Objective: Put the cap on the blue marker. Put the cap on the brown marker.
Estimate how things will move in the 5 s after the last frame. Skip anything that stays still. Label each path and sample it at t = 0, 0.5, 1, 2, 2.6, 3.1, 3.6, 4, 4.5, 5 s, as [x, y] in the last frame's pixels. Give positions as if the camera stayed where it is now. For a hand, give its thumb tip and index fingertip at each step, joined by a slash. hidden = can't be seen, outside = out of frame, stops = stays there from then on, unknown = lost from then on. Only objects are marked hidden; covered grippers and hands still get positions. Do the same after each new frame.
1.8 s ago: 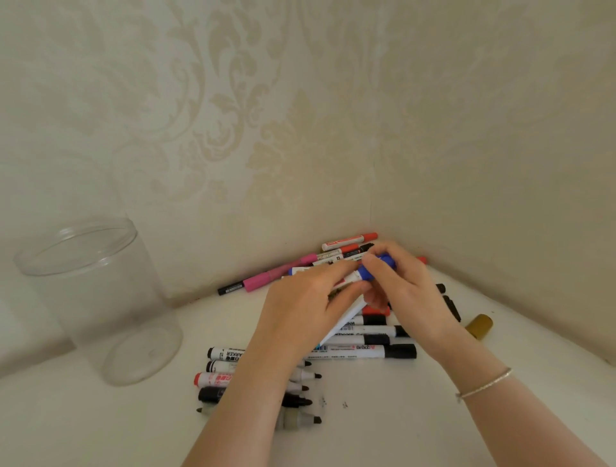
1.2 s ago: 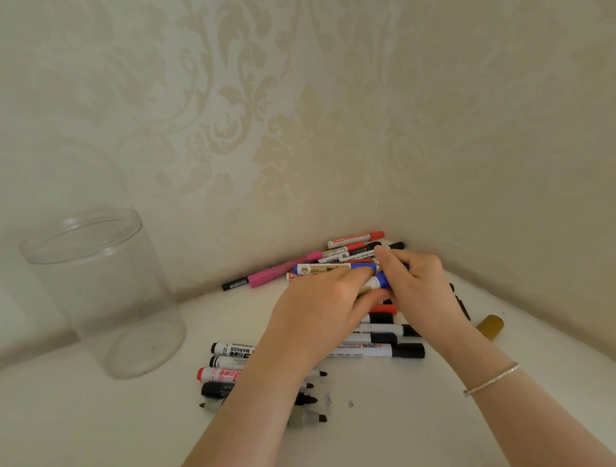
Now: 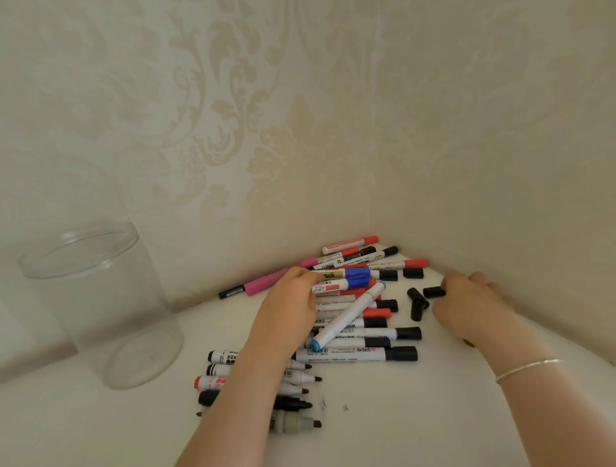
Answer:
brown double-ended marker with grey barrel: [269, 421] [269, 421] [269, 421] [269, 421] [253, 425] [299, 279] [305, 285] [302, 278] [315, 282] [324, 283]
large mustard-brown cap: [470, 340] hidden hidden [319, 303] [321, 294] [379, 261] [373, 264] [375, 264] [363, 272] [365, 274]
left hand: [312, 283]/[326, 263] [336, 295]/[335, 289] [296, 300]/[307, 301] [292, 358]/[293, 351] [292, 414]/[292, 391] [322, 285]/[323, 267] [330, 289]/[334, 270] [322, 281]/[324, 261] [333, 287]/[338, 266] [346, 286]/[338, 275]
right hand: [444, 301]/[446, 287] [432, 311]/[431, 295] [441, 294]/[436, 277] [312, 302]/[314, 287] [322, 292]/[315, 288] [380, 260]/[390, 247] [371, 263]/[378, 248] [368, 267]/[374, 240] [354, 275]/[358, 259] [359, 267]/[349, 266]

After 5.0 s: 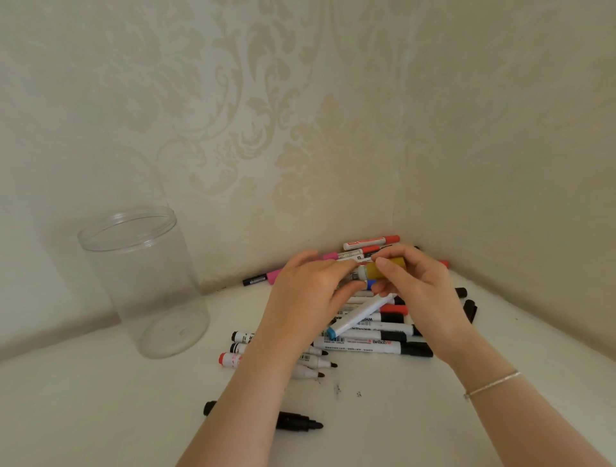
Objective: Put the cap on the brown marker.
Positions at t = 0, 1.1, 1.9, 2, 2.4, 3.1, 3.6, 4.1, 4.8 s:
blue-capped white marker with red logo: [350, 285] [350, 285] [361, 276] [360, 275] [344, 264] hidden hidden [280, 272] [291, 274]
brown double-ended marker with grey barrel: [345, 274] [409, 243] [377, 195] [378, 194] [378, 195] [370, 199] [363, 204] [356, 206] [373, 203]
large mustard-brown cap: [385, 268] [439, 269] [418, 198] [418, 198] [416, 202] [407, 206] [399, 212] [390, 214] [407, 211]
white marker with light blue ends: [362, 313] [362, 313] [362, 313] [362, 313] [362, 313] [323, 282] [317, 282] [282, 289] [302, 297]
blue-capped marker with gold label: [346, 271] [346, 271] [355, 265] [356, 264] [337, 260] hidden hidden [280, 277] [291, 282]
left hand: [366, 278]/[358, 268] [306, 260]/[321, 244] [371, 274]/[372, 251] [374, 277]/[376, 253] [373, 278]/[368, 252] [335, 287]/[335, 252] [327, 280]/[329, 258] [357, 262]/[349, 252] [383, 262]/[372, 243]
right hand: [379, 261]/[370, 259] [422, 249]/[424, 247] [381, 201]/[393, 192] [382, 201]/[392, 192] [382, 201]/[382, 193] [375, 203]/[371, 197] [366, 209]/[364, 202] [359, 212]/[357, 205] [377, 209]/[375, 202]

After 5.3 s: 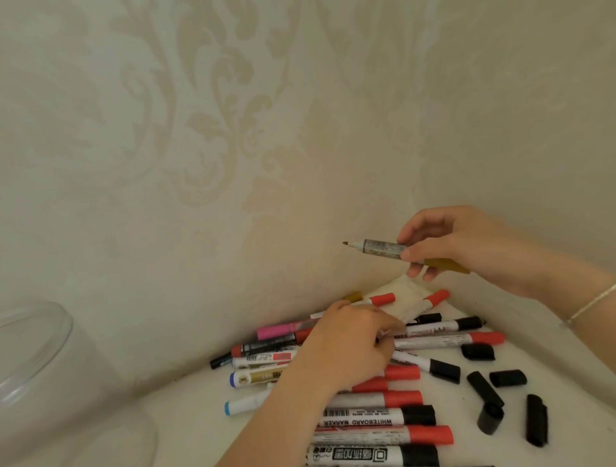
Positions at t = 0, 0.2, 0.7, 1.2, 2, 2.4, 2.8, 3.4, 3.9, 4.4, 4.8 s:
brown double-ended marker with grey barrel: [395, 251] [400, 254] [413, 254] [413, 259] [392, 270] [408, 254] [413, 262] [388, 278] [381, 283] [382, 299] [382, 301]
large mustard-brown cap: [447, 265] [451, 267] [461, 269] [462, 277] [438, 287] [457, 272] [467, 273] hidden hidden hidden hidden
small mustard-brown cap: [351, 298] hidden hidden hidden hidden [351, 255] [356, 255] hidden hidden hidden hidden
slim white marker with red cap: [418, 308] [403, 310] stops
left hand: [392, 331]/[409, 318] [377, 299]/[365, 293] [340, 302]/[343, 298] [342, 305]/[347, 290] [340, 305]/[339, 295] [363, 258]/[359, 246] [370, 263]/[370, 242] [363, 248]/[375, 273] [360, 251]/[365, 280] [370, 278]/[377, 273] [365, 304]/[370, 297]
right hand: [401, 259]/[397, 249] [406, 262]/[400, 250] [418, 259]/[401, 249] [418, 268]/[402, 255] [396, 276]/[378, 264] [413, 261]/[393, 247] [424, 265]/[402, 258] [369, 284]/[367, 271] [366, 287]/[364, 274] [384, 305]/[371, 296] [417, 348]/[364, 283]

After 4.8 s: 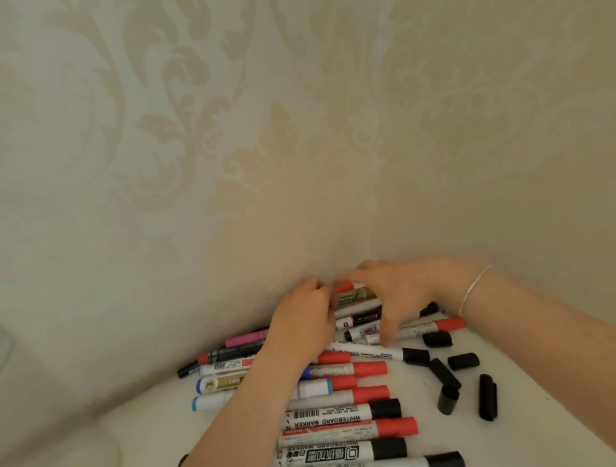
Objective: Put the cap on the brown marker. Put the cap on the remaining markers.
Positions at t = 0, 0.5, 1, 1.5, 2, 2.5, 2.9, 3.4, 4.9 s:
white marker with black label and tip: hidden hidden outside outside outside outside outside outside [266, 462]
black marker cap: [437, 339] [437, 339] [414, 339] [387, 338] [319, 400] outside outside outside [335, 436]
left hand: [333, 301]/[338, 294] [373, 342]/[383, 313] [368, 302]/[366, 293] [333, 278]/[340, 282] [288, 435]/[293, 438] outside outside outside [281, 455]/[290, 449]
right hand: [382, 340]/[332, 281] [387, 322]/[373, 289] [435, 332]/[426, 322] [382, 344]/[382, 331] [311, 386]/[308, 375] [287, 451]/[273, 444] [297, 454]/[293, 448] [306, 450]/[298, 437] [346, 418]/[339, 392]

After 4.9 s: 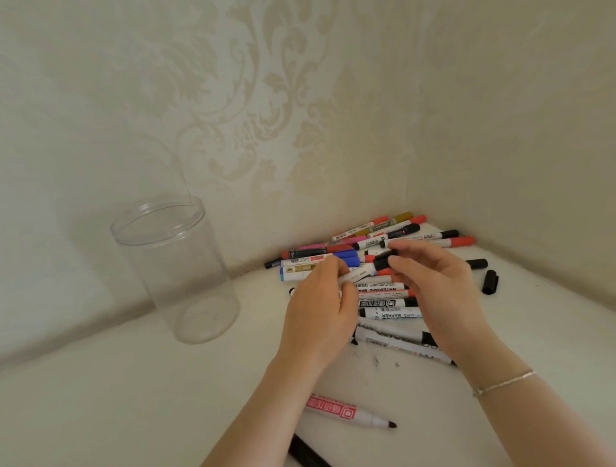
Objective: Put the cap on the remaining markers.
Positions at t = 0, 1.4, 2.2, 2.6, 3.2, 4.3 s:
white marker with black label and tip: [342, 279] [302, 296] [324, 284] [322, 286] [320, 282] [305, 267]
white marker with black tip: hidden [328, 322] [348, 287] [343, 296] [348, 287] [365, 229]
black marker cap: [385, 260] [408, 253] [393, 246] [378, 255] [374, 254] hidden
left hand: [350, 278]/[354, 278] [328, 313]/[342, 303] [345, 277]/[362, 277] [355, 270]/[362, 285] [362, 262]/[369, 280] [321, 245]/[328, 255]
right hand: [391, 259]/[386, 244] [394, 257]/[393, 245] [399, 238]/[399, 232] [377, 247]/[379, 244] [372, 248]/[376, 246] [389, 219]/[389, 211]

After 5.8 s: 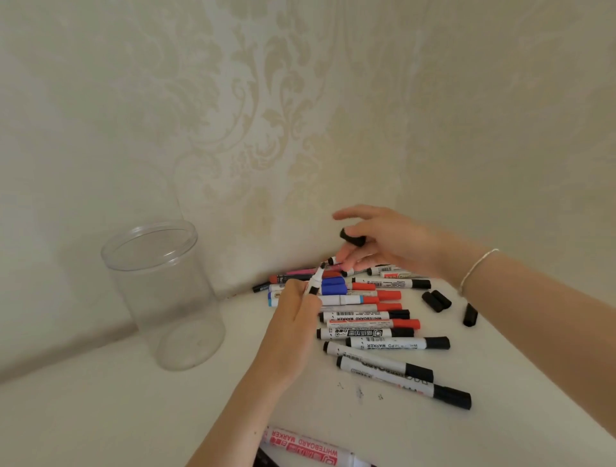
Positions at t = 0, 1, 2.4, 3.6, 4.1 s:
white marker with black label and tip: [309, 294] [300, 290] [307, 296] [315, 289] [343, 269]
black marker cap: [352, 237] [323, 251] hidden [336, 277] hidden
left hand: [313, 295]/[319, 302] [302, 288]/[310, 300] [325, 285]/[331, 277] [332, 293]/[311, 287] [322, 293]/[315, 273]
right hand: [347, 231]/[330, 226] [319, 259]/[320, 250] [306, 269]/[317, 263] [312, 277]/[327, 273] [369, 271]/[364, 263]

